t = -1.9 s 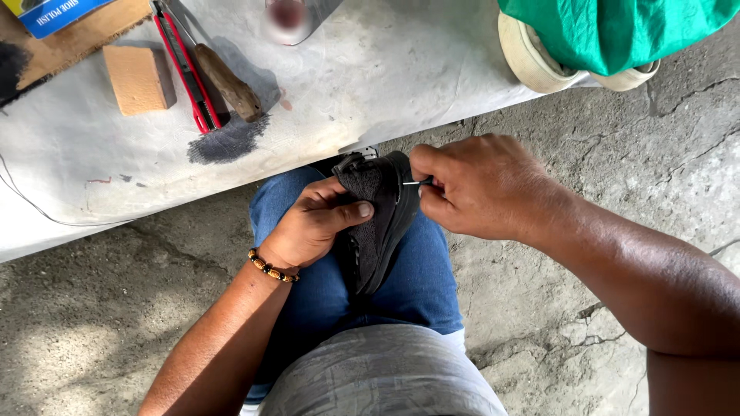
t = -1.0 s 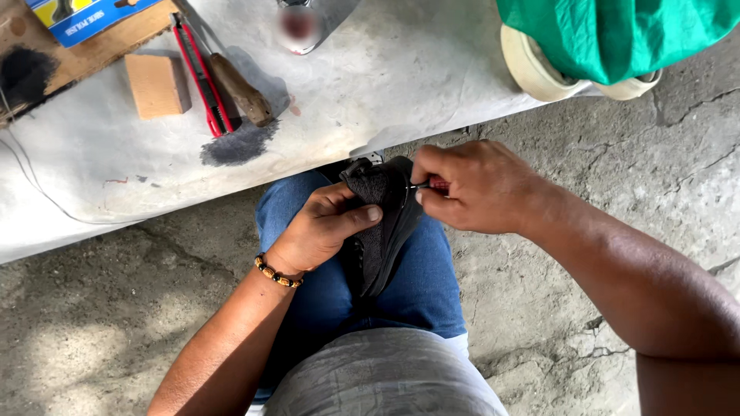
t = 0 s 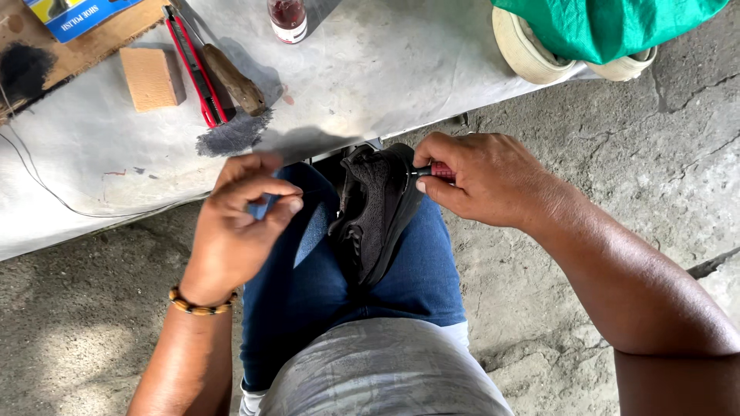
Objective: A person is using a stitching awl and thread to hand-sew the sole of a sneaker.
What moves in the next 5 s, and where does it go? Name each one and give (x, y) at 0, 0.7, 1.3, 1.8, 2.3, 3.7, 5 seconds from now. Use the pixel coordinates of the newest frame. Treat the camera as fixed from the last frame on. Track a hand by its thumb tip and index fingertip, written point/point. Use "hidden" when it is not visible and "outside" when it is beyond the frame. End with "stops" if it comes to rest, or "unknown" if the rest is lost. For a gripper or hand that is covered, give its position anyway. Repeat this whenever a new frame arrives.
red-handled stitching awl: (430, 170) (426, 170) (446, 168) (464, 146) (483, 151) (411, 158) (625, 140)
black thread: (191, 199) (221, 190) (227, 187) (420, 144) (435, 159) (387, 165) (487, 130)
left hand: (299, 200)/(302, 194) (372, 189)/(381, 185) (364, 188)/(374, 189) (364, 185)/(369, 190) (357, 186)/(368, 170) (330, 196)/(315, 161) (331, 192)/(329, 139)
right hand: (425, 178)/(428, 164) (413, 180)/(424, 161) (412, 178)/(456, 158) (411, 181)/(459, 157) (481, 146)/(469, 157) (414, 164)/(396, 147) (647, 132)/(612, 96)

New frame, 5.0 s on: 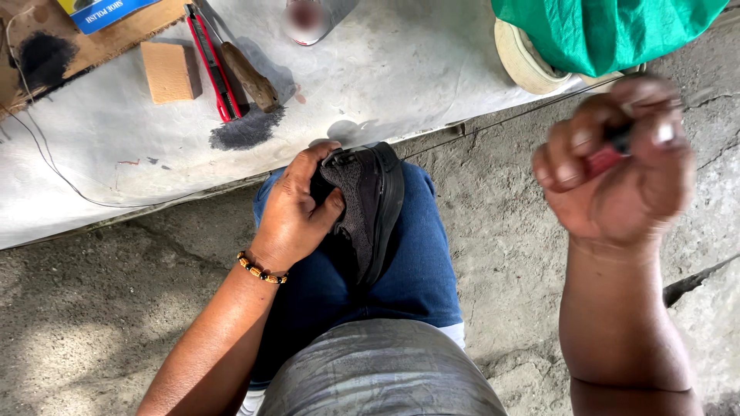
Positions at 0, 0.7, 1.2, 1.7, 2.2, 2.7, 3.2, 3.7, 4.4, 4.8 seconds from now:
red-handled stitching awl: (617, 143) (441, 168) (521, 178) (433, 176) (443, 174) (440, 177) (461, 184) (473, 223) (434, 185) (424, 162)
black thread: (497, 124) (403, 158) (457, 172) (408, 169) (417, 162) (328, 211) (108, 186) stops
left hand: (335, 191)/(335, 140) (337, 188)/(335, 142) (340, 192)/(334, 141) (313, 210)/(298, 227) (332, 210)/(332, 199) (304, 216)/(300, 240) (358, 210)/(352, 213) (362, 192)/(354, 207) (380, 188)/(384, 176) (378, 182)/(363, 189)
right hand: (638, 135)/(606, 103) (410, 166)/(406, 152) (526, 165)/(512, 187) (389, 184)/(417, 176) (400, 183)/(427, 179) (398, 184)/(427, 186) (441, 180)/(436, 179) (464, 221)/(455, 201) (426, 190)/(409, 167) (417, 164)/(402, 143)

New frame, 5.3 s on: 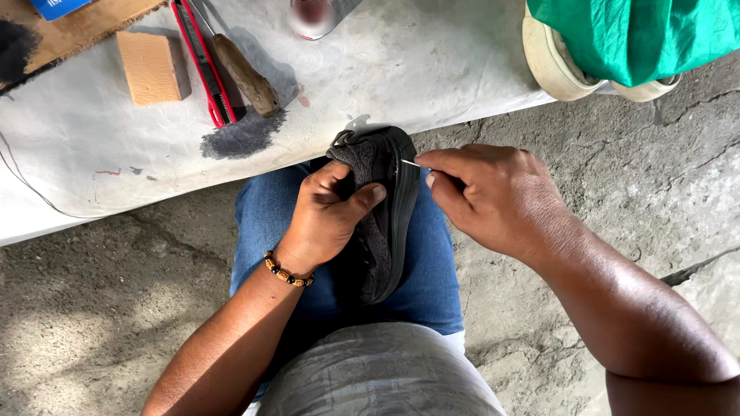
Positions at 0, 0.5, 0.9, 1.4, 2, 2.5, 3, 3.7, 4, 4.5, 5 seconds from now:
black sneaker: (379, 215) (382, 214) (380, 216) (398, 226) (392, 220) (389, 220) (392, 221) (388, 221) (388, 219) (384, 229) (383, 229)
red-handled stitching awl: (435, 171) (430, 164) (421, 156) (463, 188) (455, 179) (453, 174) (443, 174) (419, 177) (439, 171) (445, 171) (425, 171)
black thread: (75, 216) (75, 216) (75, 216) (75, 216) (75, 216) (75, 216) (75, 216) (75, 216) (75, 216) (187, 208) (201, 211)
left hand: (379, 189)/(366, 197) (376, 193)/(373, 182) (382, 187)/(378, 176) (395, 210)/(401, 191) (380, 204)/(383, 175) (378, 210)/(380, 196) (388, 207)/(381, 205) (390, 206)/(379, 209) (389, 210)/(377, 204) (310, 201)/(315, 191) (345, 189)/(352, 184)
right hand: (439, 170)/(421, 161) (434, 161)/(428, 165) (422, 155)/(426, 164) (457, 199)/(442, 195) (454, 187)/(441, 177) (448, 178)/(448, 174) (442, 175)/(441, 173) (424, 178)/(422, 172) (432, 179)/(433, 167) (443, 181)/(442, 163) (430, 176)/(436, 169)

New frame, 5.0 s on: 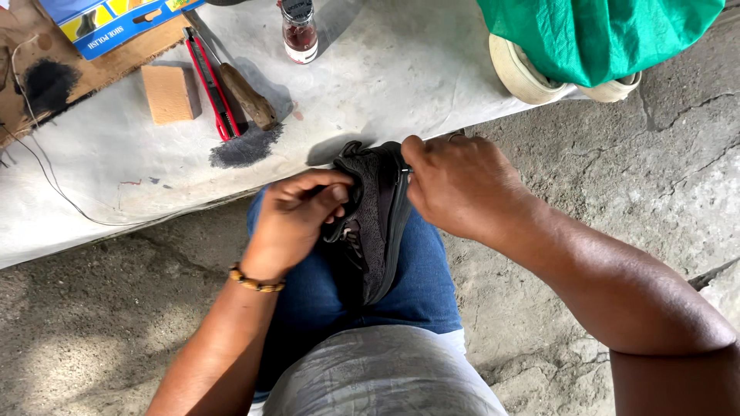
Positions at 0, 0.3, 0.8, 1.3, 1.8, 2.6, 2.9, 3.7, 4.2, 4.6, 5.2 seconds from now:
black sneaker: (372, 222) (374, 222) (375, 221) (379, 218) (380, 216) (360, 217) (360, 217) (360, 217) (365, 217) (361, 218) (357, 218)
red-handled stitching awl: (410, 170) (417, 170) (421, 167) (445, 155) (476, 139) (415, 158) (399, 140) (471, 168) (727, 103) (465, 148) (432, 154)
black thread: (208, 203) (207, 202) (207, 202) (411, 144) (434, 145) (391, 154) (382, 145) (411, 145) (528, 84) (416, 118) (395, 162)
left hand: (339, 190)/(345, 186) (364, 186)/(375, 189) (360, 197)/(370, 190) (365, 190)/(376, 183) (364, 187)/(368, 185) (292, 198)/(281, 181) (279, 203)/(276, 182) (294, 207)/(292, 184) (330, 197)/(334, 185) (328, 201)/(330, 195) (308, 197)/(310, 196)
right hand: (415, 174)/(420, 168) (404, 172)/(421, 163) (411, 176)/(424, 165) (406, 181)/(450, 147) (473, 131)/(469, 142) (406, 163)/(402, 148) (408, 144)/(395, 129) (458, 148)/(450, 161) outside/(731, 100) (468, 134)/(466, 112) (411, 154)/(403, 162)

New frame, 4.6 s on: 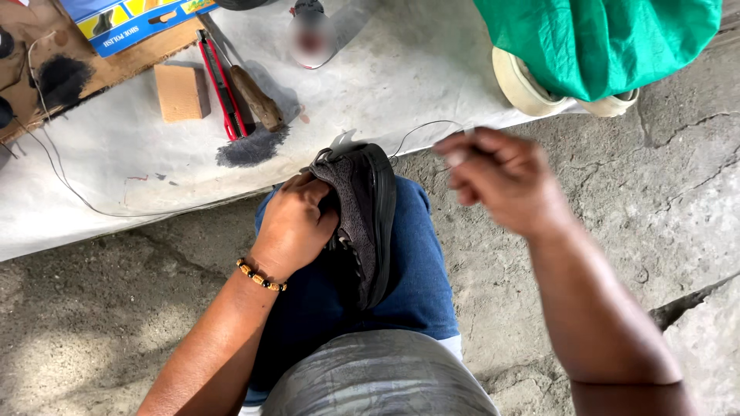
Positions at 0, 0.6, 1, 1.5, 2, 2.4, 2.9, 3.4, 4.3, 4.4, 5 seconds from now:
red-handled stitching awl: (468, 156) (435, 161) (425, 170) (473, 187) (428, 175) (426, 180) (460, 193) (474, 247) (411, 195) (412, 193) (407, 190)
black thread: (422, 125) (399, 168) (393, 158) (423, 168) (413, 165) (313, 218) (145, 212) stops
left hand: (331, 204)/(333, 198) (312, 198)/(314, 198) (337, 201)/(345, 195) (348, 197)/(353, 197) (342, 211)/(326, 216) (297, 228)/(276, 261) (348, 201)/(343, 195) (359, 208)/(330, 223) (360, 199)/(353, 205) stops
right hand: (472, 143)/(470, 121) (415, 160)/(407, 167) (397, 178)/(397, 170) (484, 163)/(453, 178) (383, 182)/(418, 175) (384, 189)/(421, 188) (441, 162)/(431, 169) (463, 241)/(462, 223) (407, 201)/(392, 178) (405, 199)/(392, 177) (405, 188)/(388, 179)

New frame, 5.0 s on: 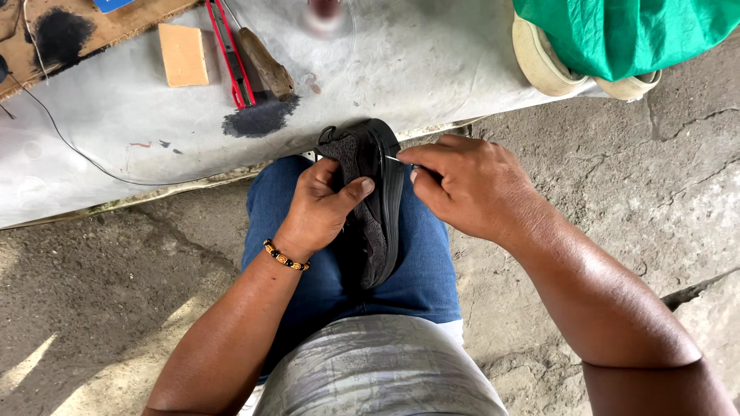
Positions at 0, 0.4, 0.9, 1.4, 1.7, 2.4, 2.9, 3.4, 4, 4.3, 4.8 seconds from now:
red-handled stitching awl: (419, 168) (406, 161) (418, 157) (419, 154) (421, 152) (410, 154) (398, 154) (415, 152) (417, 153) (415, 159) (409, 157)
black thread: (145, 184) (145, 184) (145, 184) (145, 184) (145, 184) (145, 184) (145, 184) (145, 184) (172, 184) (187, 182) (191, 184)
left hand: (368, 180)/(359, 183) (372, 182)/(361, 183) (368, 177)/(361, 180) (365, 178)/(365, 169) (368, 182)/(362, 183) (367, 186)/(362, 182) (365, 186)/(366, 178) (357, 188)/(352, 169) (281, 184)/(263, 185) (331, 187)/(311, 166) (274, 197)/(287, 200)
right hand: (417, 165)/(399, 156) (409, 164)/(415, 168) (419, 161)/(412, 163) (424, 154)/(407, 148) (417, 162)/(410, 149) (403, 155)/(412, 157) (398, 158)/(400, 158) (409, 163)/(408, 149) (414, 160)/(415, 146) (409, 166)/(409, 155) (411, 162)/(415, 157)

